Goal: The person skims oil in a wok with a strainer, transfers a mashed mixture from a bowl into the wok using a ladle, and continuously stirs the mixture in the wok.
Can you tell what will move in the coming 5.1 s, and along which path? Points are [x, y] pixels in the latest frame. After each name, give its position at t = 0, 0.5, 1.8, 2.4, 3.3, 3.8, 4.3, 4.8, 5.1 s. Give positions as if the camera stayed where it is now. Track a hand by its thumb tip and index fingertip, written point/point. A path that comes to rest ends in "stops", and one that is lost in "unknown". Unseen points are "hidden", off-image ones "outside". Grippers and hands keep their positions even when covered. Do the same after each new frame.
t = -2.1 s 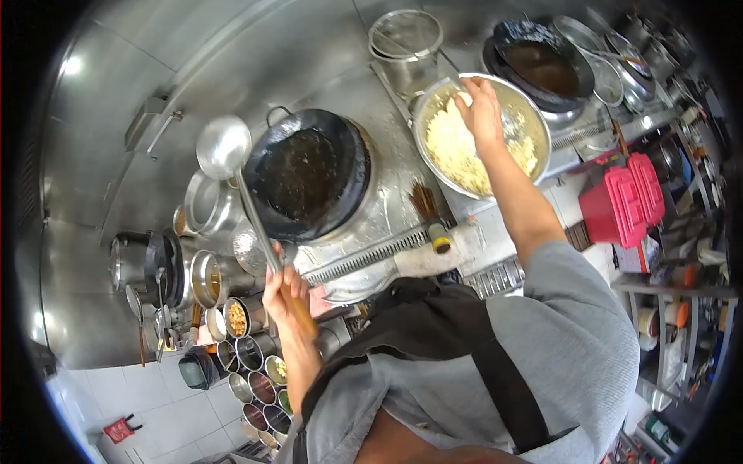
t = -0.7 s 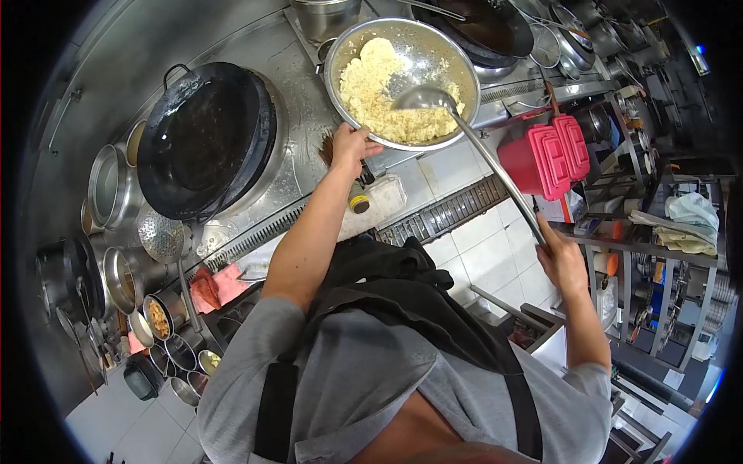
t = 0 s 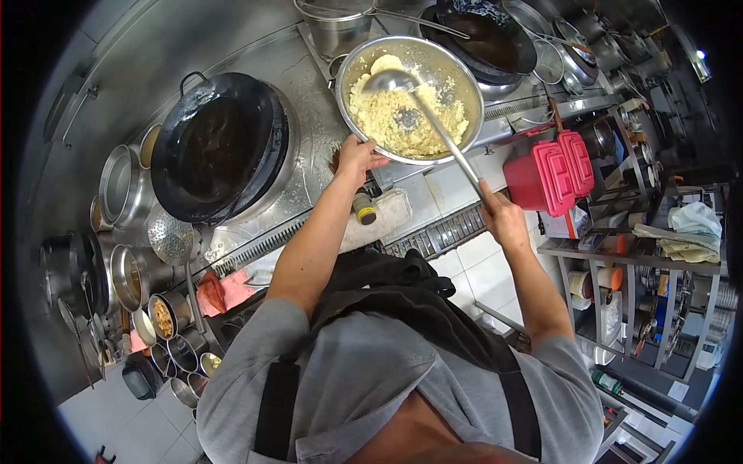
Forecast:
long metal ladle with wooden handle: [443, 135] [483, 130] [433, 169] [472, 171] [247, 167] [219, 172] [226, 180] [218, 182] [219, 194]
left hand: [375, 139]/[375, 138] [376, 144]/[376, 144] [364, 137]/[363, 133] [358, 144]/[354, 143] [250, 329]/[253, 335] [277, 385]/[279, 388] [264, 373]/[265, 375] stops
right hand: [490, 212]/[486, 183] [506, 197]/[507, 171] [467, 214]/[454, 208] [494, 215]/[482, 202] [283, 211]/[289, 182] [264, 215]/[253, 184] [284, 218]/[263, 194] [268, 212]/[251, 186] [270, 230]/[254, 203]

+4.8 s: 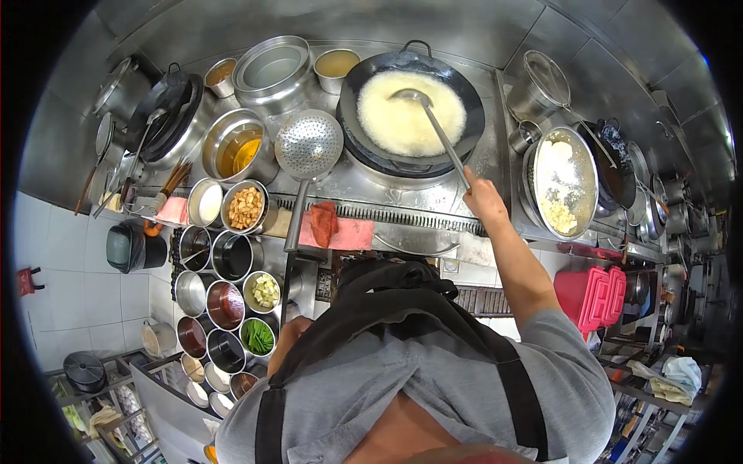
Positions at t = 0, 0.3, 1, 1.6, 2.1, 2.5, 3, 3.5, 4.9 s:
long metal ladle with wooden handle: [445, 142] [443, 151] [464, 156] [448, 122] [429, 127] [435, 151] [507, 165] [572, 217] [591, 248]
left hand: [315, 328]/[312, 331] [314, 329]/[312, 331] [313, 323]/[312, 324] [315, 325]/[315, 324] [316, 324]/[317, 323] [317, 322]/[319, 319] [354, 295]/[347, 296] [535, 196]/[531, 198] [541, 195]/[536, 194]
right hand: [472, 193]/[470, 166] [470, 208]/[468, 180] [491, 215]/[488, 187] [472, 175]/[467, 149] [454, 176]/[450, 149] [468, 205]/[463, 177] [519, 244]/[524, 225] [571, 279]/[578, 260] [597, 284]/[587, 278]

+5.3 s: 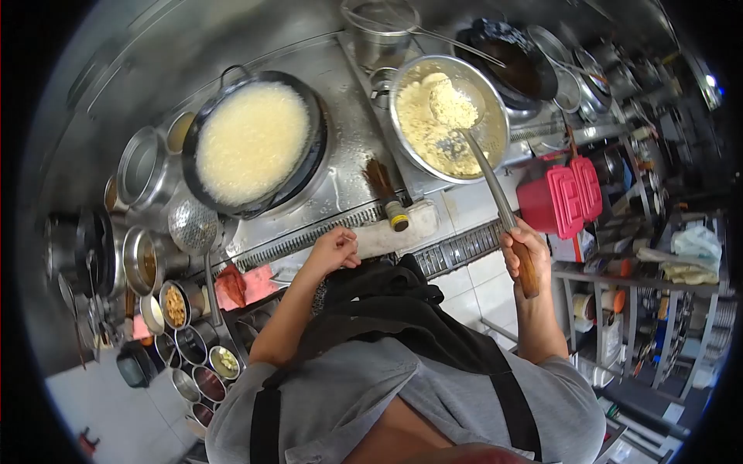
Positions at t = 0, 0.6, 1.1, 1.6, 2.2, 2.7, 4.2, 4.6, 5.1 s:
long metal ladle with wooden handle: [489, 176] [281, 161] [268, 161] [269, 170] [467, 166] [482, 180] [411, 158] [295, 157] [270, 163]
left hand: [356, 243]/[355, 238] [272, 324]/[273, 324] [298, 390]/[299, 396] [284, 343]/[285, 351] [317, 264]/[315, 272] [416, 150]/[412, 149] [326, 272]/[326, 271] [287, 336]/[287, 343] [280, 358]/[282, 358]
right hand: [517, 227]/[504, 217] [318, 209]/[310, 182] [327, 212]/[310, 183] [330, 212]/[311, 186] [463, 237]/[473, 209] [509, 255]/[511, 228] [445, 219]/[436, 196] [342, 206]/[327, 176] [318, 197]/[302, 175]

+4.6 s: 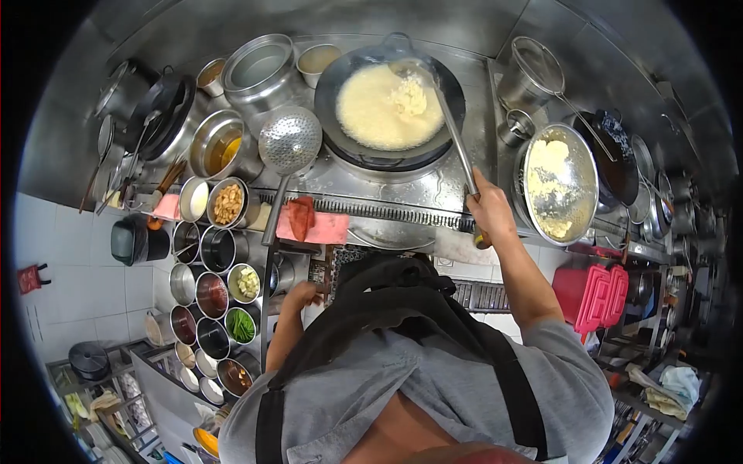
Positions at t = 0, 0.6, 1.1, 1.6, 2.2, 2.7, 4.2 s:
long metal ladle with wooden handle: [456, 139] [421, 131] [399, 135] [452, 162] [433, 115] [428, 137] [567, 242]
left hand: [325, 290]/[321, 297] [306, 307]/[307, 308] [310, 291]/[306, 295] [354, 241]/[347, 248] [331, 332]/[329, 340] [329, 312]/[326, 320] [524, 192]/[520, 191]
right hand: [473, 199]/[473, 170] [448, 181]/[443, 157] [420, 188]/[416, 164] [472, 223]/[468, 196] [456, 159]/[451, 138] [459, 193]/[456, 166] [569, 286]/[560, 280]

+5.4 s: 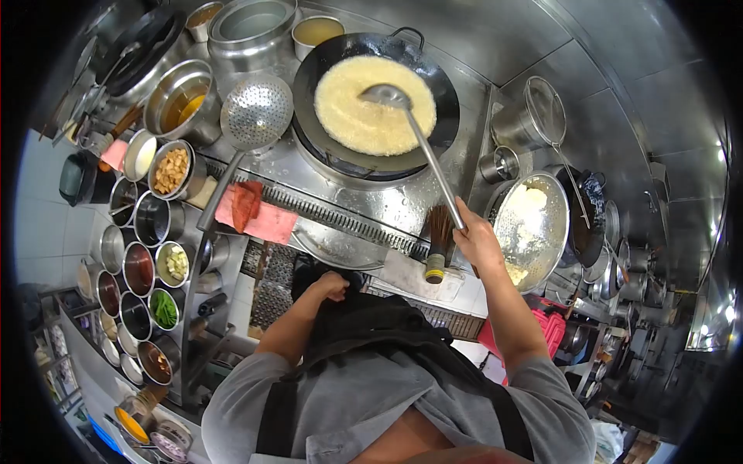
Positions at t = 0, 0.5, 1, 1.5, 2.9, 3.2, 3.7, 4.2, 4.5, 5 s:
long metal ladle with wooden handle: [427, 151] [426, 162] [424, 161] [408, 120] [391, 133] [371, 124] [378, 194] [389, 171] [403, 142] [374, 126]
left hand: [348, 285]/[345, 292] [371, 264]/[384, 263] [383, 270]/[388, 273] [301, 307]/[294, 319] [226, 312]/[229, 308] [223, 314]/[226, 309] [229, 301]/[231, 298] [232, 298]/[234, 296] [227, 306]/[228, 305] [230, 306]/[231, 306]
right hand: [459, 230]/[462, 197] [456, 241]/[459, 210] [457, 255]/[464, 226] [424, 196]/[435, 172] [392, 204]/[408, 180] [378, 199]/[394, 174] [392, 288]/[408, 260] [390, 251]/[407, 228] [400, 213]/[415, 192] [379, 194]/[395, 172]

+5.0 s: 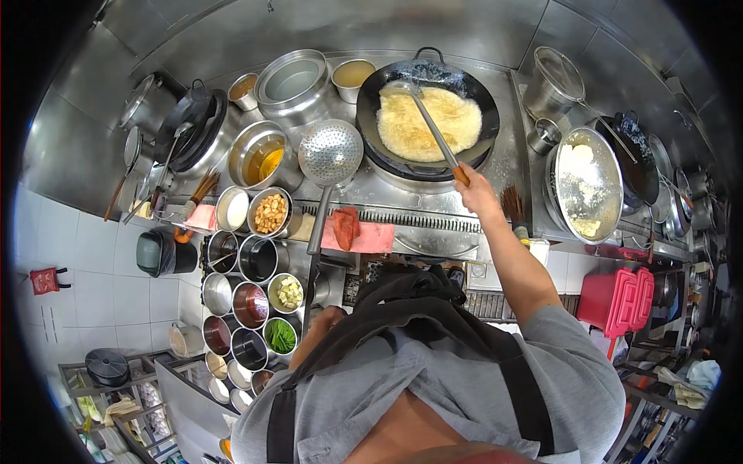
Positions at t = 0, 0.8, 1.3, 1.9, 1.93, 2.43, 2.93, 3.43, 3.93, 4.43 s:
long metal ladle with wooden handle: [435, 131] [484, 174] [456, 139] [446, 172] [449, 175] [470, 182] [452, 143] [466, 125] [483, 186] [462, 146]
left hand: [346, 320]/[347, 320] [347, 316]/[348, 315] [344, 319]/[344, 318] [349, 315]/[348, 314] [349, 314]/[348, 313] [353, 310]/[351, 308] [348, 319]/[348, 316] [348, 317]/[348, 316] [355, 302]/[357, 305] [347, 309]/[347, 312]
right hand: [457, 182]/[463, 162] [507, 245]/[514, 222] [473, 192]/[480, 170] [477, 240]/[483, 217] [480, 246]/[486, 224] [495, 255]/[502, 231] [473, 203]/[479, 180] [488, 184]/[496, 163] [525, 265]/[530, 242] [488, 207]/[492, 187]

